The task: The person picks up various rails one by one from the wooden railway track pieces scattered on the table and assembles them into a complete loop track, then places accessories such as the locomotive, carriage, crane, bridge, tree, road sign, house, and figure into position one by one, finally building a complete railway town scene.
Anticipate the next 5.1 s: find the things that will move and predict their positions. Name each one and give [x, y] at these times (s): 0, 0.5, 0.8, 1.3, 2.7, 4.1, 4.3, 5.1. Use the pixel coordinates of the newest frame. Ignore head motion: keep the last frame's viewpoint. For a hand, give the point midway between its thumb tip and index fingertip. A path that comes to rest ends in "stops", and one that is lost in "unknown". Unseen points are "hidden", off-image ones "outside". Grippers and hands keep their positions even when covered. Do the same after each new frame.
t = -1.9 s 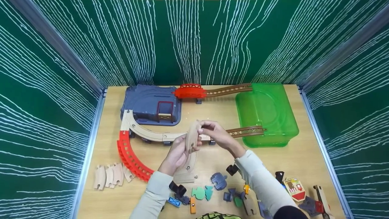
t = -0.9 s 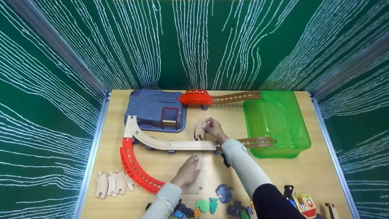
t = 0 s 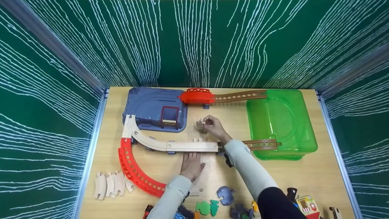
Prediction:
right hand: [212, 123] [209, 128] [209, 125] [209, 121] [212, 125] [252, 158] [256, 168] [254, 179]

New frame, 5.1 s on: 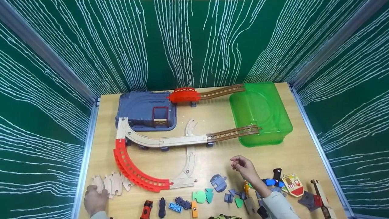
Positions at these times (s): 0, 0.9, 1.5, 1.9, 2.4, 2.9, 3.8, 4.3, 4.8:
curved wooden track piece: [98, 184] [156, 140] [200, 149] [204, 149] [200, 129] [196, 115] stops
left hand: [107, 188] [165, 150] [205, 153] [202, 141] [197, 134] [198, 121] [199, 124] stops
right hand: [241, 161] [218, 148] [204, 146] [205, 149] [213, 127] [209, 112] [213, 110] [211, 111] [209, 114]

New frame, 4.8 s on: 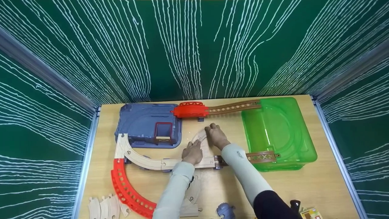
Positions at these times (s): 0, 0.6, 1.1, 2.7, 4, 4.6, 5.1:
curved wooden track piece: [94, 209] [94, 209] [94, 209] [104, 176] [210, 151] [225, 131] [221, 129]
left hand: [209, 144] [200, 146] [135, 171] [117, 178] [213, 164] [204, 151] [205, 149]
right hand: [218, 132] [220, 137] [238, 154] [254, 176] [222, 153] [234, 128] [231, 126]

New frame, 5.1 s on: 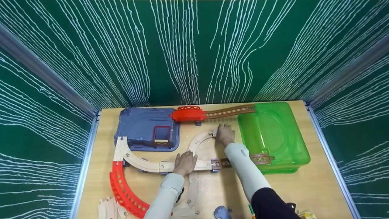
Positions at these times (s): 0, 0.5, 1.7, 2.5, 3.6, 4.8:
curved wooden track piece: [103, 209] [103, 209] hidden [103, 213] hidden [215, 161]
left hand: [202, 152] [202, 153] [114, 183] [113, 214] unknown
right hand: [228, 130] [226, 130] [228, 142] [267, 205] [258, 202] [223, 163]

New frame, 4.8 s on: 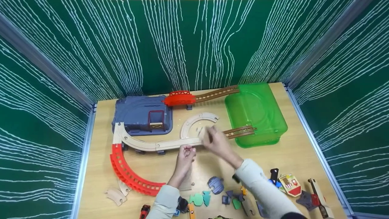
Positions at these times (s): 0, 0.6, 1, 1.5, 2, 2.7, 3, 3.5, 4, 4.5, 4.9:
curved wooden track piece: [205, 133] [219, 115] [220, 120] [219, 121] [219, 121] [222, 124] stops
short straight wooden track piece: [248, 207] [248, 207] [248, 207] [248, 207] [248, 207] [248, 207] [248, 207] [248, 207] [247, 208] [249, 198] [250, 168]
left hand: [201, 148] [191, 162] [191, 162] [191, 162] [189, 163] [184, 167] [179, 172] [183, 183] [193, 191] [192, 189] [195, 183]
right hand: [212, 133] [226, 113] [228, 116] [227, 116] [228, 118] [228, 111] [243, 127] [252, 184] [253, 200] [257, 189] [258, 164]

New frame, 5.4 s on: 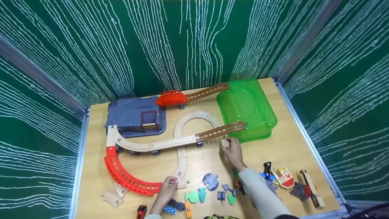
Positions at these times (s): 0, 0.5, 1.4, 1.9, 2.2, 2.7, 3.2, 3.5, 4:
short straight wooden track piece: [226, 144] [219, 138] stops
gray rock-shaped plastic track piece: [210, 181] [210, 181] [210, 181] [210, 181] [210, 181] [209, 179] [201, 175] [202, 171] [217, 152]
left hand: [185, 179] [178, 175] [178, 176] [188, 185] [189, 187] [190, 183] [207, 173] [209, 171] [194, 169]
right hand: [232, 142] [226, 135] [224, 130] [242, 148] [227, 169] [218, 178] [207, 174] [209, 170] [227, 150]

